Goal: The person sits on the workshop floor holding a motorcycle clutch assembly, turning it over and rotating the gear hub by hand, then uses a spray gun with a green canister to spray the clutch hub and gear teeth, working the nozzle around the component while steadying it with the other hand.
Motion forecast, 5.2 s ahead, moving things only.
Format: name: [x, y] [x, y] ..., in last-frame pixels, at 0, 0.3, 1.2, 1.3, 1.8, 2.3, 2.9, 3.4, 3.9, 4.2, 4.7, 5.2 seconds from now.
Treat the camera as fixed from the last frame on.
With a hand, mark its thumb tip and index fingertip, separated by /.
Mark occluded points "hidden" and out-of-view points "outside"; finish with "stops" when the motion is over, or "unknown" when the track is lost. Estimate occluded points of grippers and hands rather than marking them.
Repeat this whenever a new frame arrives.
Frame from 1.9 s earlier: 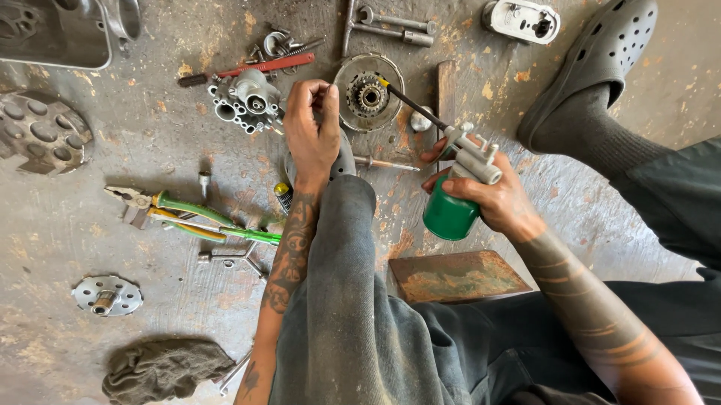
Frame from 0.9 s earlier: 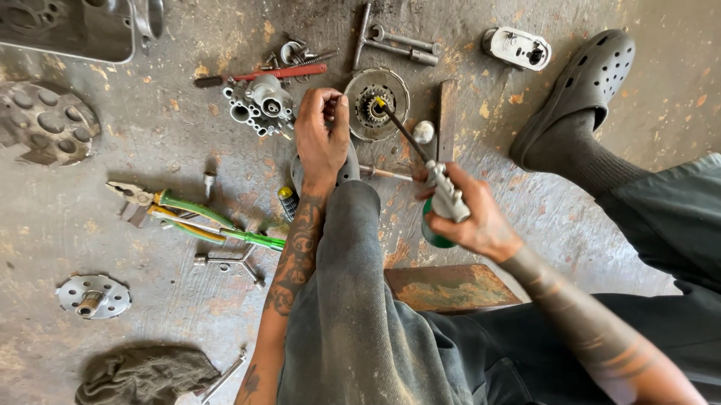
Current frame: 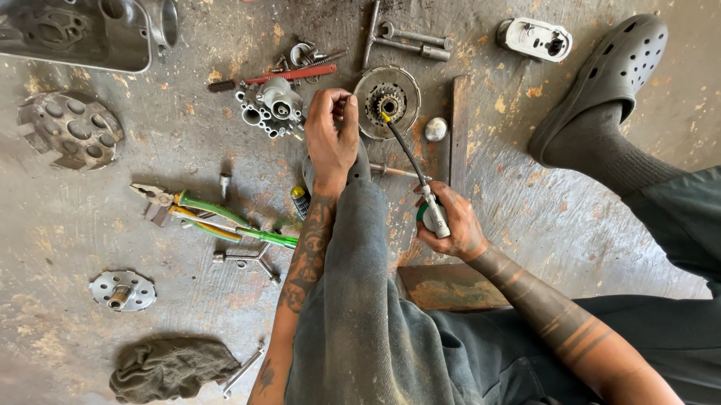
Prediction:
green oil spray can with long nozzle: [433, 214] [434, 212] [441, 213] [443, 214] [448, 214] [449, 214] [450, 212] [448, 212] [453, 209] stops
right hand: [416, 224]/[420, 186] [417, 224]/[420, 186] [425, 226]/[427, 192] [427, 226]/[429, 193] [431, 225]/[434, 196] [432, 226]/[435, 197] [431, 224]/[435, 195] [431, 225]/[434, 197] [435, 220]/[439, 191] stops

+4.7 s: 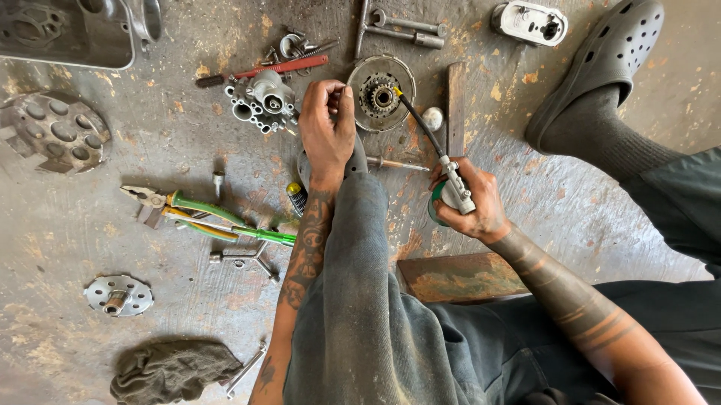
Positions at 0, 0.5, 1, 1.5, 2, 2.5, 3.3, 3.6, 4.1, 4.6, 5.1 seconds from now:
right hand: [433, 205]/[437, 176] [428, 207]/[432, 177] [427, 205]/[431, 176] [427, 205]/[430, 176] [425, 207]/[430, 177] [425, 206]/[429, 179] [425, 203]/[428, 178] [433, 202]/[431, 176] [424, 210]/[428, 181] [422, 216]/[424, 187] [425, 216]/[428, 185]

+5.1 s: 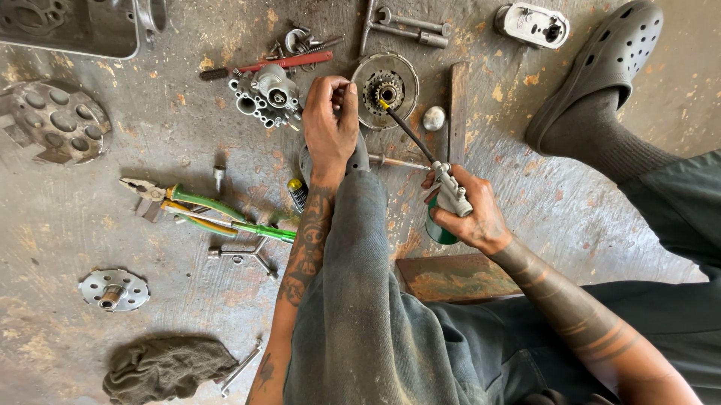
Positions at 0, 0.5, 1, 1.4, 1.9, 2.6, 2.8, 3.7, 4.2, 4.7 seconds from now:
right hand: [425, 214]/[429, 182] [430, 216]/[432, 185] [434, 217]/[436, 186] [434, 217]/[436, 185] [437, 217]/[438, 188] [440, 210]/[440, 183] [440, 210]/[441, 183] [432, 203]/[434, 177] [430, 204]/[434, 177] [421, 203]/[426, 177]

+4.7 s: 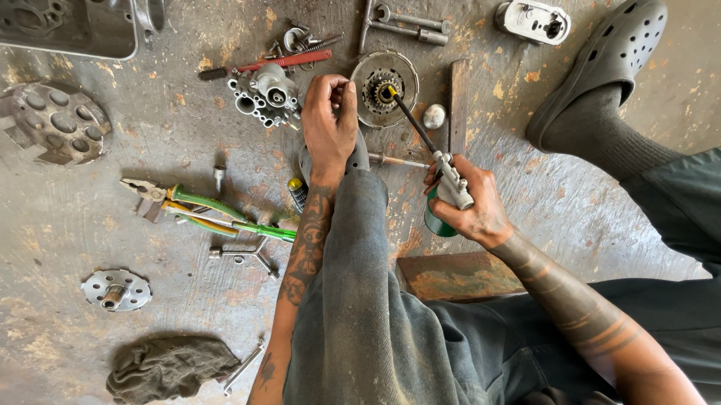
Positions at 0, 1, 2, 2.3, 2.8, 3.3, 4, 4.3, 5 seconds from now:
green oil spray can with long nozzle: [448, 194] [456, 195] [575, 6] outside outside stops
round clutch assembly with gear hub: [384, 89] [384, 89] [384, 89] [384, 89] [384, 89] [384, 89] [384, 89] [384, 89] [328, 83]
flat rusty metal bar: [457, 121] [457, 121] [457, 121] [457, 121] [457, 121] [451, 100] [453, 126] [459, 141] [375, 343]
left hand: [348, 83]/[349, 86] [347, 83]/[348, 87] [359, 93]/[353, 91] [363, 95]/[356, 92] [348, 147]/[335, 115] unknown
right hand: [423, 201]/[428, 174] [439, 201]/[441, 169] unknown

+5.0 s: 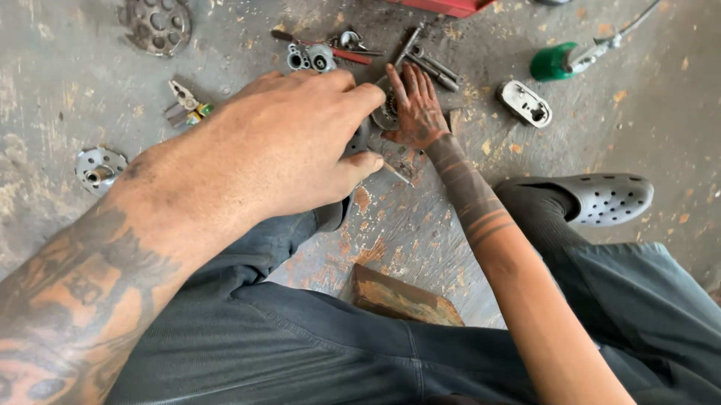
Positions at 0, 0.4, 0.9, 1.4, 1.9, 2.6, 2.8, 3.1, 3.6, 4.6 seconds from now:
left hand: [363, 160]/[353, 116] [357, 146]/[344, 106] [357, 147]/[345, 99] [353, 144]/[343, 103] [356, 161]/[347, 127] [365, 162]/[359, 131] [369, 146]/[358, 119] [363, 142]/[356, 122] [337, 149]/[325, 112] [353, 99]/[352, 78]
right hand: [388, 136]/[390, 65] [384, 131]/[380, 61] [376, 101]/[385, 47] [371, 107]/[386, 47] [376, 112]/[386, 59] [371, 127]/[371, 83] [365, 119]/[362, 77] [369, 118]/[364, 79] [379, 141]/[378, 70] [391, 147]/[399, 76]

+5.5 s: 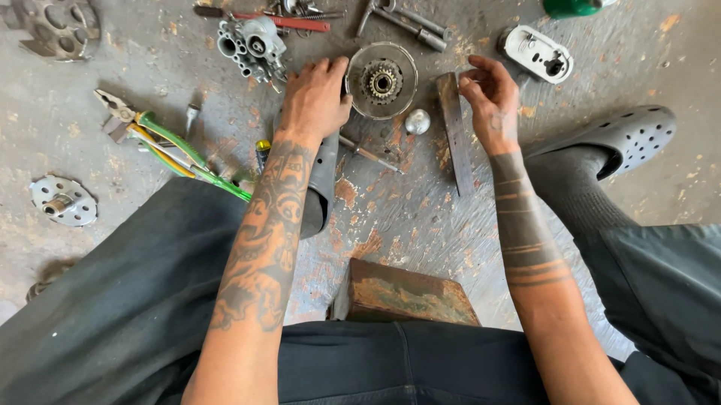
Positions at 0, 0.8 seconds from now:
round clutch assembly with gear hub: [381, 81] [385, 100]
left hand: [345, 94]/[342, 61] [373, 99]/[354, 100]
right hand: [463, 84]/[469, 59] [397, 63]/[412, 78]

